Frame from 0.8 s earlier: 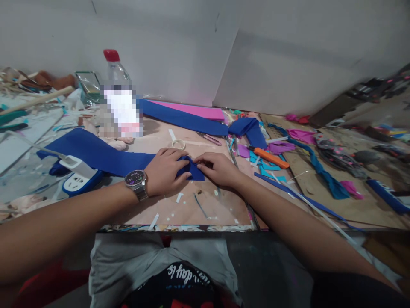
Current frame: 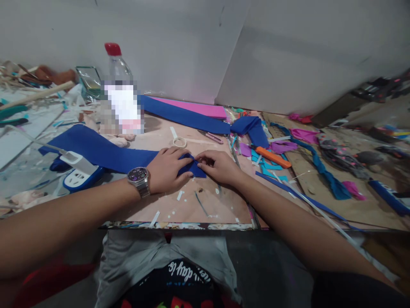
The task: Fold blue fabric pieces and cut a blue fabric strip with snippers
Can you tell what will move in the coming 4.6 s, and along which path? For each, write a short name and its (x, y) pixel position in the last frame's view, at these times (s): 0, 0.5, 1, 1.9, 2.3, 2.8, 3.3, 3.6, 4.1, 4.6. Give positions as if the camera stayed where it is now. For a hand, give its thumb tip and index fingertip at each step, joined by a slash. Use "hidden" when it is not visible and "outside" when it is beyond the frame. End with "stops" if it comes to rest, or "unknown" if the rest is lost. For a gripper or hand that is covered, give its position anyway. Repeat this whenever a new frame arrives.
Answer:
right hand: (199, 164)/(194, 160) (203, 156)/(197, 152) (203, 161)/(193, 161) (206, 161)/(195, 162) (206, 161)/(196, 162) (211, 160)/(203, 165) (205, 161)/(202, 159) (204, 161)/(201, 159) (201, 163)/(197, 160) (199, 163)/(197, 158)

